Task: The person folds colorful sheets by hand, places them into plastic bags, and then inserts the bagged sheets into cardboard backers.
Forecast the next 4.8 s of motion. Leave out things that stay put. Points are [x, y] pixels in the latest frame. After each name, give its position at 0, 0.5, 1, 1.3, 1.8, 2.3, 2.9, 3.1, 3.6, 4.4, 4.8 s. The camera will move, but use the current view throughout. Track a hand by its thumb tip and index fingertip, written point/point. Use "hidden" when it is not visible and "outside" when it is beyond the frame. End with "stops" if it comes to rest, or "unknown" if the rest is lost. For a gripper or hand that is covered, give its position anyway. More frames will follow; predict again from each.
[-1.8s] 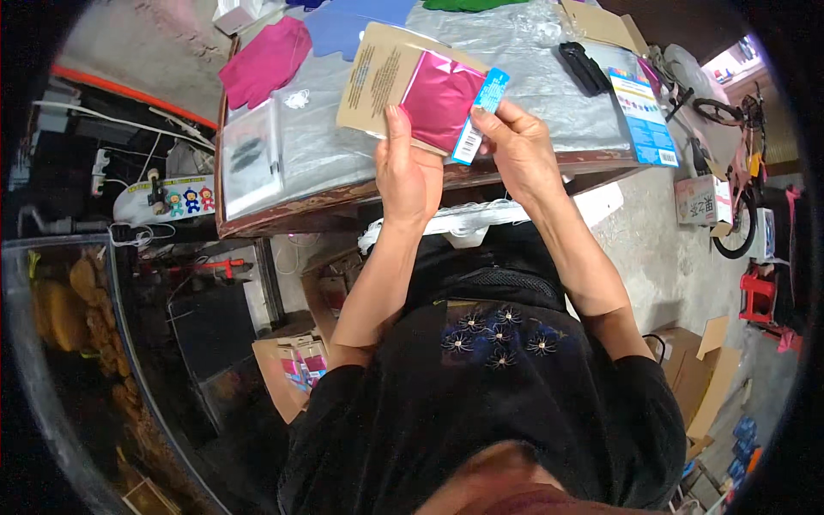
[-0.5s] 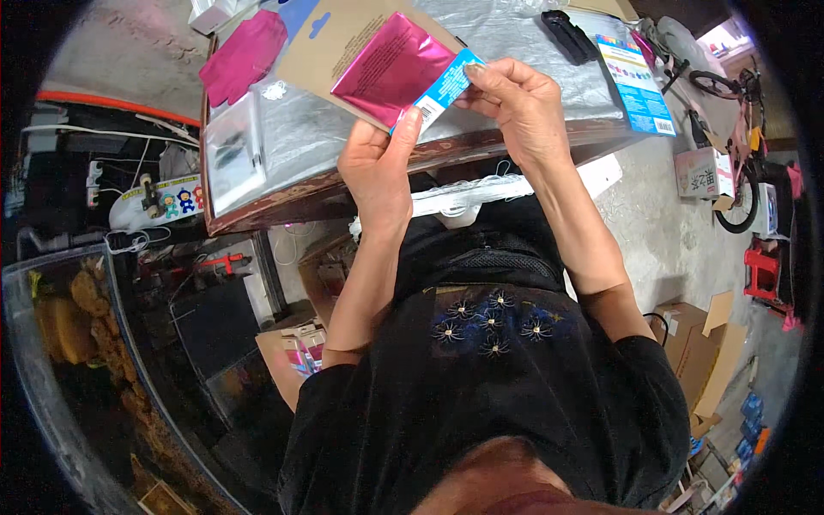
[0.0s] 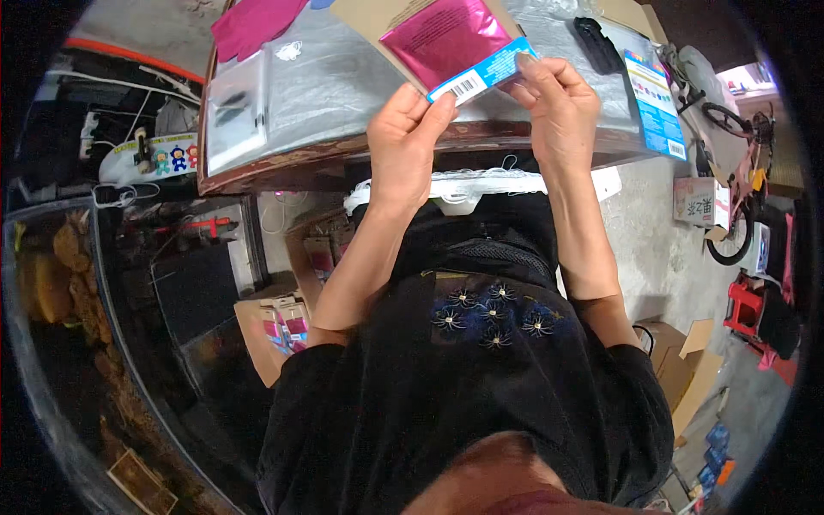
cardboard backer with pink sheet in clear bag: [440, 36] [427, 29] [450, 20] [449, 20] [459, 46] [484, 65] [496, 74] [497, 73] [489, 81] [479, 83] [501, 70]
left hand: [448, 94]/[452, 80] [442, 93]/[450, 83] [446, 96]/[452, 89] [462, 105]/[468, 99] [359, 50]/[375, 44] [396, 52]/[380, 16] [417, 104]/[408, 34] [421, 104]/[408, 35] [399, 77]/[387, 43] [472, 33]/[477, 29] [448, 36]/[462, 32]
right hand: [525, 61]/[525, 68] [518, 54]/[519, 60] [495, 75]/[490, 70] [505, 78]/[500, 72] [523, 94]/[521, 94] [557, 101]/[553, 93] [568, 101]/[561, 92] [571, 97]/[559, 89] [565, 93]/[554, 86] [550, 58]/[539, 55] [558, 81]/[548, 83]

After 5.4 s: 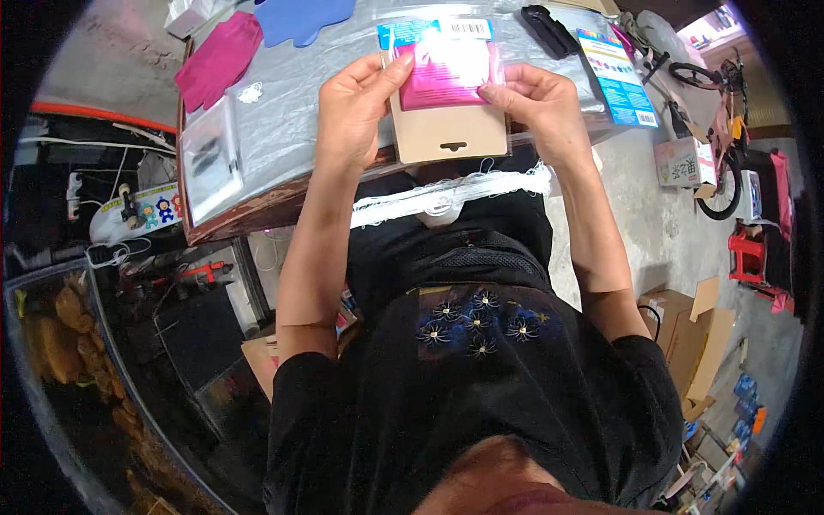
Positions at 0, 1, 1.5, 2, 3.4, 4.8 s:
cardboard backer with pink sheet in clear bag: [445, 88] [381, 87] [369, 87] [374, 86] [388, 94] [389, 96]
thin metal pin tool: hidden hidden hidden [450, 87] hidden [464, 70]
left hand: [400, 65]/[410, 56] [416, 79]/[396, 58] [421, 87]/[401, 85] [419, 82]/[407, 86] [430, 98]/[410, 62] [432, 99]/[415, 61]
right hand: [488, 87]/[486, 83] [590, 27]/[585, 18] [596, 14]/[590, 6] [475, 86]/[471, 76] [528, 28]/[523, 17] [487, 73]/[480, 65]

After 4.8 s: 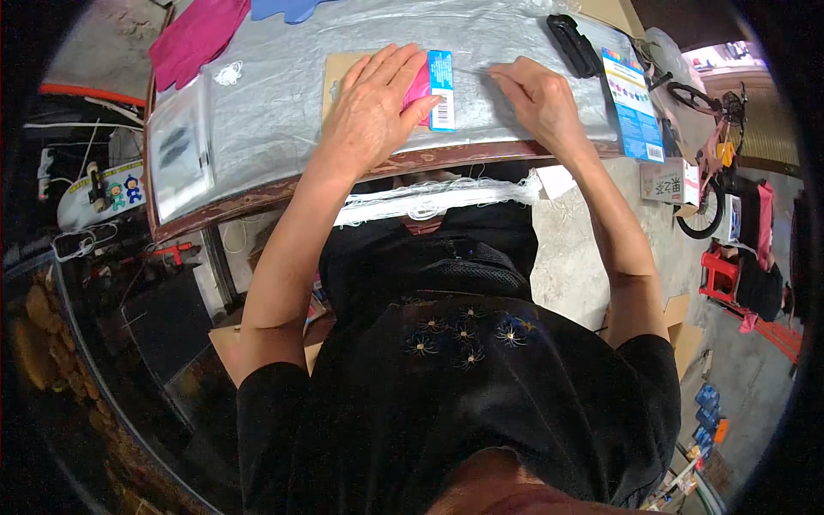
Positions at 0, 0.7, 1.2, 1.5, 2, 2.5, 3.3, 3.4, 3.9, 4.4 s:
cardboard backer with pink sheet in clear bag: [389, 91] [389, 91] [390, 91] [390, 91] [388, 92] [386, 93] [402, 55] [416, 46] [429, 90] [447, 136]
thin metal pin tool: [476, 72] [468, 68] [483, 65] [478, 61] [468, 56] hidden hidden hidden hidden hidden
right hand: [501, 80]/[494, 69] [490, 75]/[485, 66] [507, 72]/[499, 63] [507, 69]/[498, 59] [495, 63]/[487, 52] [536, 39]/[530, 29] [524, 46]/[515, 38] [490, 53]/[476, 52] [481, 78]/[469, 81] [521, 92]/[523, 72]

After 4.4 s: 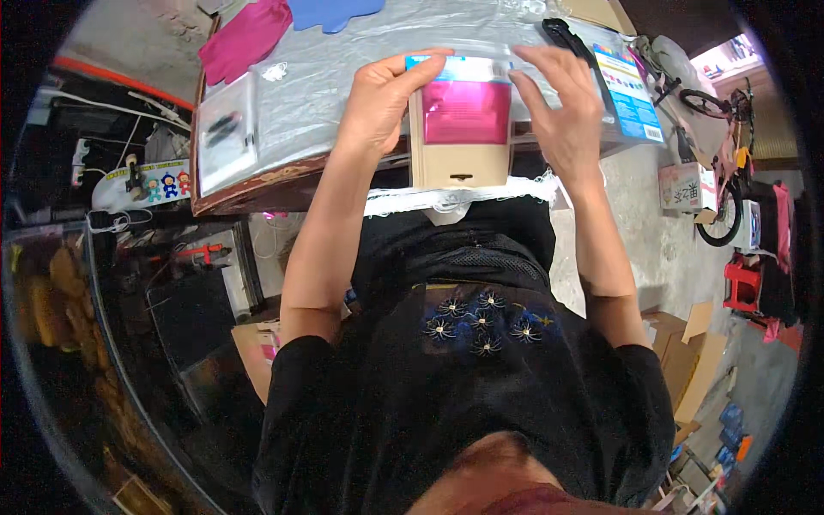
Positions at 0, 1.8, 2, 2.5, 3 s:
cardboard backer with pink sheet in clear bag: [461, 120] [436, 79] [428, 88] stops
left hand: [435, 60]/[448, 56] [400, 23]/[413, 23] [400, 36]/[408, 38] [399, 43]/[397, 37] [395, 50]/[399, 42]
right hand: [515, 73]/[516, 58] [628, 228]/[635, 219] [605, 244]/[607, 239] [565, 280]/[562, 253] [531, 69]/[508, 30]

